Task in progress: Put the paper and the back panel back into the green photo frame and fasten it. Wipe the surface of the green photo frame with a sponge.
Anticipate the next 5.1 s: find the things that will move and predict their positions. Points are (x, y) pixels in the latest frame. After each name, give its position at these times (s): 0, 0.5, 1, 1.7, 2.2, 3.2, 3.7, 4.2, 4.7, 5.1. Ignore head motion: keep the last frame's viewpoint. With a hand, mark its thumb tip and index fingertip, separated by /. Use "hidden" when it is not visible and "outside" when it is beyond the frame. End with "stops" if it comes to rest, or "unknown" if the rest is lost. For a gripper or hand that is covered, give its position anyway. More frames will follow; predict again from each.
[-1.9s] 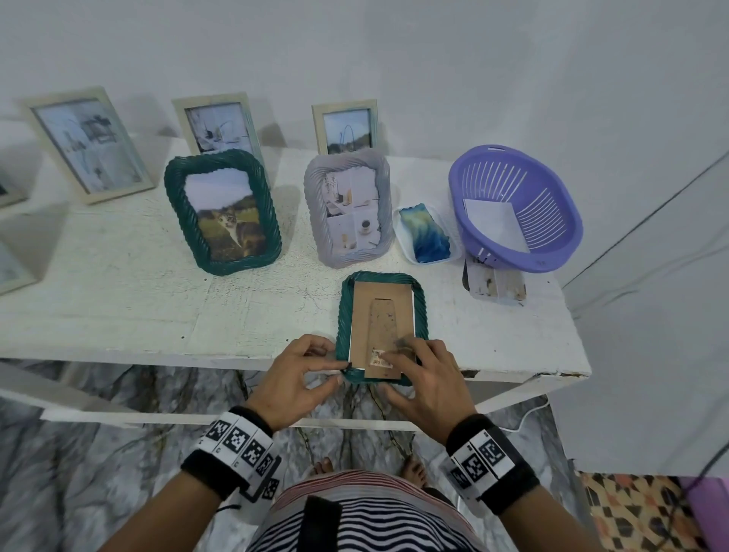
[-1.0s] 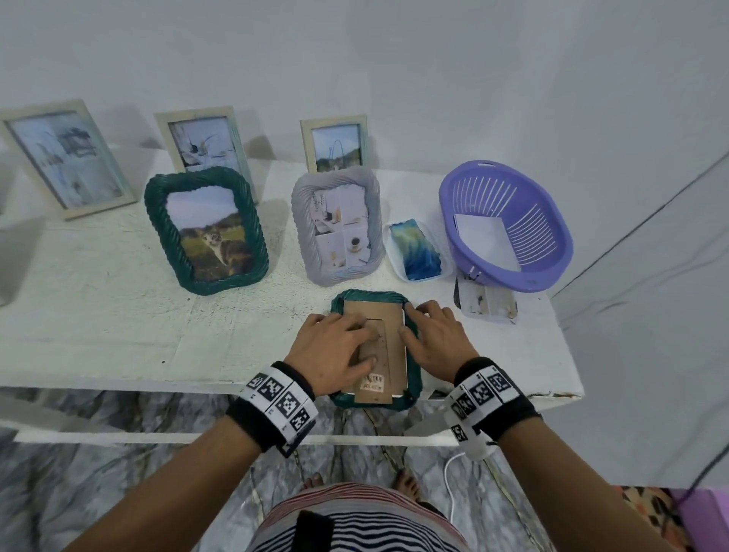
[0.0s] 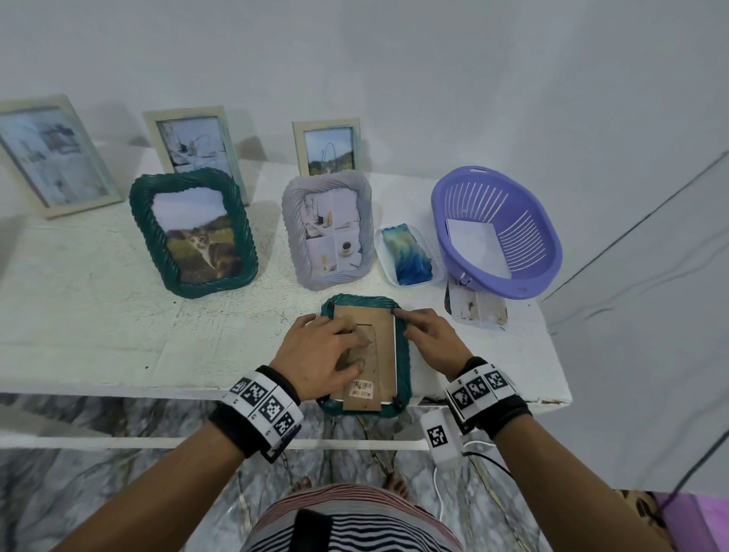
green woven photo frame with collage picture: (364, 354) (362, 355) (361, 354) (359, 353) (351, 344) (357, 367) stops
blue-green sponge: (407, 254) (407, 254) (407, 254) (407, 254) (407, 254) (395, 240) (394, 245) (366, 325) (356, 322) (363, 325)
left hand: (362, 364)/(364, 349) (348, 345)/(356, 331) (339, 326)/(329, 304) (331, 321)/(330, 301) (297, 278)/(325, 283) (319, 370)/(325, 329) (321, 370)/(329, 327) stops
right hand: (408, 331)/(394, 313) (372, 357)/(376, 335) (370, 360)/(374, 338) (371, 359)/(374, 338) (345, 336)/(350, 322) (393, 259)/(400, 241) (402, 263)/(397, 241) (361, 338)/(361, 321) (366, 345)/(351, 326) (373, 342)/(359, 322)

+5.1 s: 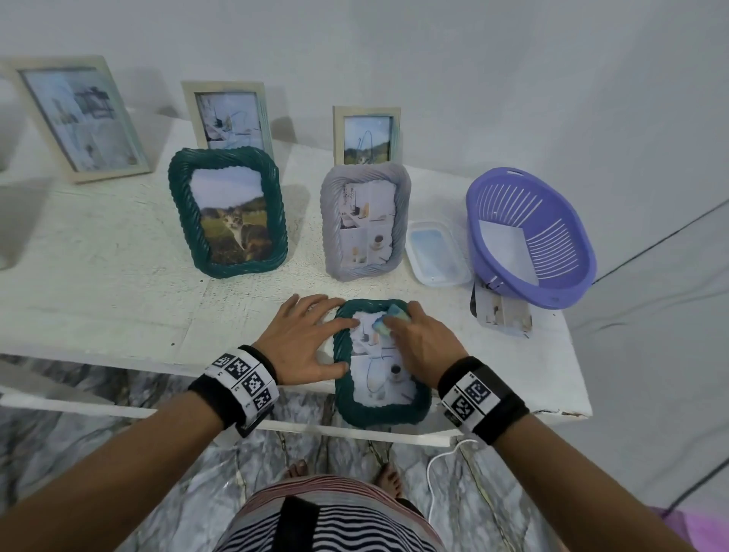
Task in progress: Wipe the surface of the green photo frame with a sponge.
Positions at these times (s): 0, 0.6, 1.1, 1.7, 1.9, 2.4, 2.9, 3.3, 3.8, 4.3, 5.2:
blue-green sponge: (388, 321) (389, 338) (378, 365) (382, 386) (400, 336) (401, 341) (387, 331) (384, 380) (430, 238) (435, 239) (440, 250)
left hand: (347, 366)/(357, 319) (347, 365)/(356, 319) (346, 365)/(357, 320) (346, 365)/(356, 320) (347, 365)/(356, 319) (347, 363)/(356, 319) (348, 363)/(357, 319) (347, 362)/(357, 318) (347, 361)/(357, 319) (346, 356)/(355, 310) (392, 359)/(370, 323)
right hand: (399, 339)/(385, 317) (395, 361)/(383, 339) (386, 387)/(372, 368) (388, 410)/(375, 392) (412, 357)/(397, 338) (412, 361)/(400, 343) (398, 360)/(384, 333) (392, 395)/(375, 384) (438, 245)/(437, 232) (428, 275)/(428, 256) (413, 340)/(390, 335)

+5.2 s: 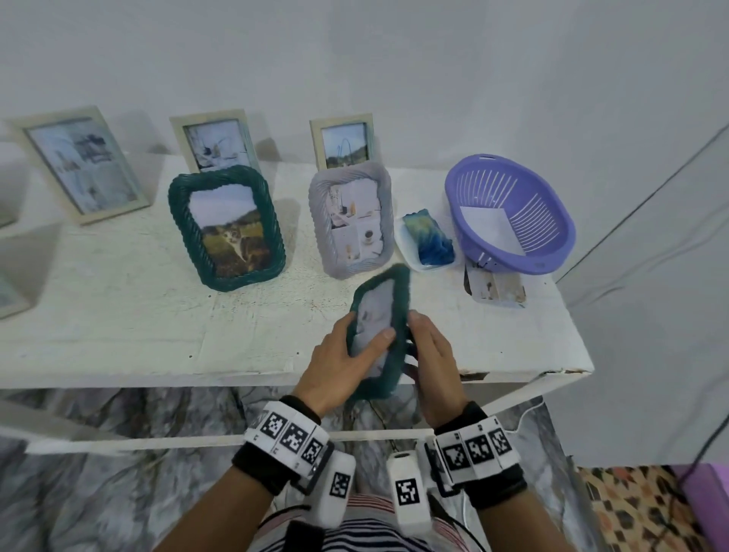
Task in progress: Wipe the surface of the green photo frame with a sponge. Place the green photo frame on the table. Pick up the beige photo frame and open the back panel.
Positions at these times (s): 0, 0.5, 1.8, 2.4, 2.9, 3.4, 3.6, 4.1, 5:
green woven photo frame with collage picture: (378, 331) (361, 317) (138, 297) (82, 241) stops
beige photo frame: (10, 296) (10, 296) (10, 296) (10, 296) (10, 296) (10, 296) (1, 277) (76, 309) (363, 318)
printed photo of an interior: hidden hidden outside outside outside outside outside outside (354, 309)
left hand: (392, 331)/(370, 310) (374, 296)/(354, 280) (27, 262)/(106, 255) outside/(66, 215) (6, 255)/(54, 262) outside outside outside (391, 339)/(349, 295)
right hand: (410, 316)/(389, 316) (369, 334)/(371, 308) (186, 243)/(180, 261) (114, 223)/(100, 207) (97, 222)/(116, 176) outside outside (19, 262)/(11, 262) (407, 291)/(378, 291)

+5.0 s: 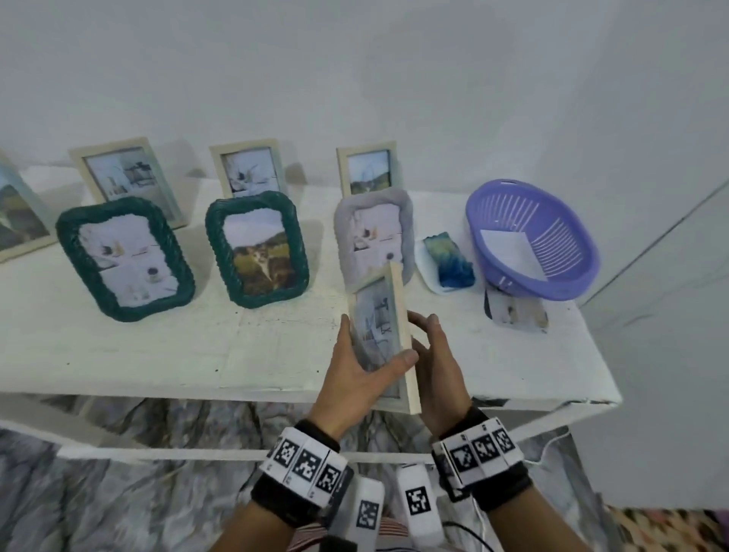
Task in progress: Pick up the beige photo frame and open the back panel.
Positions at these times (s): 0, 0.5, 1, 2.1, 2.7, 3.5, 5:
beige photo frame: (383, 338) (403, 347) (404, 354) stops
brown back panel of the beige frame: hidden hidden (420, 337) (438, 337) (434, 338) (435, 339) (441, 337)
left hand: (413, 362)/(372, 317) (410, 363)/(383, 315) (363, 357)/(365, 342) (377, 349)/(371, 332) (384, 338)/(368, 334) (383, 346)/(374, 329) (384, 348)/(375, 332)
right hand: (428, 315)/(400, 313) (446, 310)/(423, 317) (446, 336)/(441, 330) (444, 362)/(440, 343) (444, 359)/(434, 328) (412, 311)/(426, 306) (416, 409)/(406, 402)

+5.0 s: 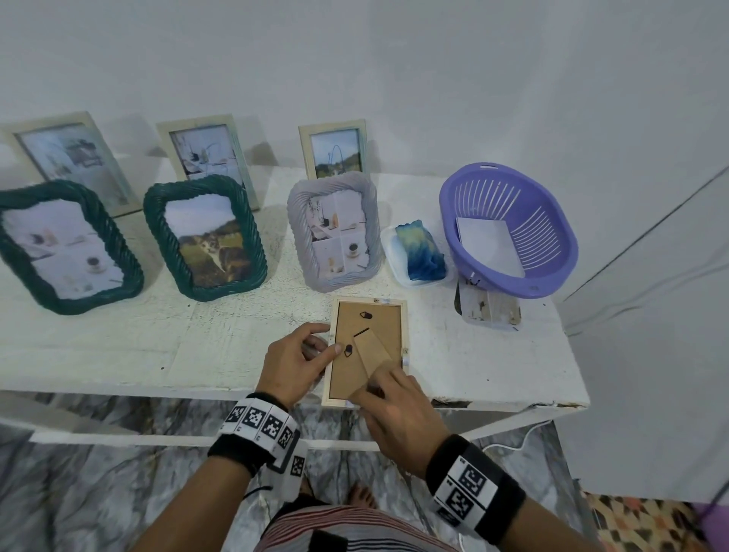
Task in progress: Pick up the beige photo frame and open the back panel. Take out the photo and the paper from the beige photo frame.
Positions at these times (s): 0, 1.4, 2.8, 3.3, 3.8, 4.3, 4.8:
beige photo frame: (367, 352) (358, 352) (354, 353) (354, 361) stops
brown back panel of the beige frame: (368, 349) (429, 357) stops
printed photo of an interior: hidden (357, 352) (347, 346) (346, 329) (377, 322) (457, 309) (503, 301)
purple plastic basket: (508, 230) (508, 230) (508, 230) (508, 230) (508, 230) (512, 221) (529, 215)
left hand: (340, 345)/(332, 328) (321, 345)/(321, 326) (321, 344)/(323, 329) (323, 330)/(323, 325) (353, 321)/(374, 325) (433, 310)/(432, 301) (477, 304)/(473, 296)
right hand: (369, 411)/(359, 404) (429, 380)/(449, 363) (325, 378)/(353, 304) (366, 328)/(392, 278) (399, 323)/(400, 298) (528, 289)/(527, 269) (548, 260)/(545, 241)

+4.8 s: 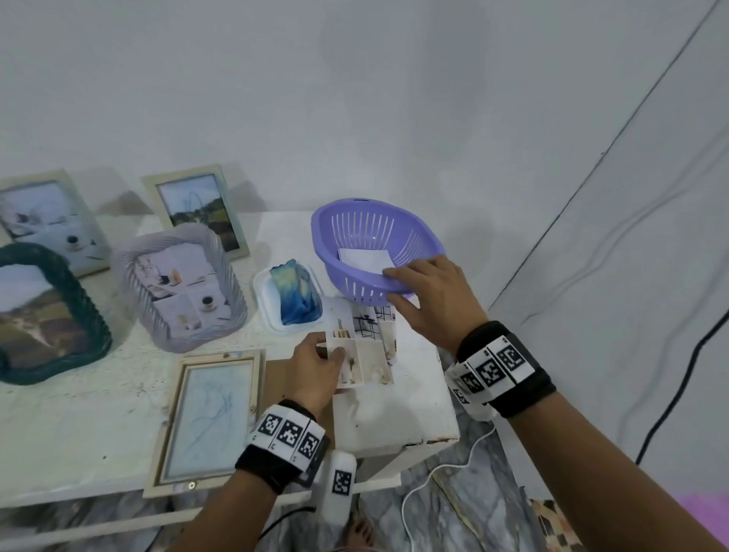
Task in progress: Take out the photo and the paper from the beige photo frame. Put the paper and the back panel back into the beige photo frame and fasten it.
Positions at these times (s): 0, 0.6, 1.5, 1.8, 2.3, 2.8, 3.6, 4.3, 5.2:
purple plastic basket: (377, 250) (370, 264) (364, 267) (363, 267) (358, 265) (357, 272) stops
white paper sheet: (366, 262) (366, 262) (366, 262) (367, 287) (368, 290) (350, 248) (208, 355) (214, 412) (211, 418)
left hand: (341, 346)/(338, 337) (337, 332)/(338, 334) (303, 292)/(311, 290) (317, 297)/(314, 286) (317, 297)/(312, 286) (288, 293)/(293, 285) (170, 361)/(170, 356) (181, 407)/(178, 380) (175, 405)/(183, 381)
right hand: (392, 296)/(390, 276) (376, 336)/(375, 320) (365, 268)/(366, 252) (351, 267)/(359, 244) (357, 272)/(355, 230) (362, 192)/(342, 189) (246, 346)/(244, 329) (244, 396)/(246, 393) (234, 409)/(240, 382)

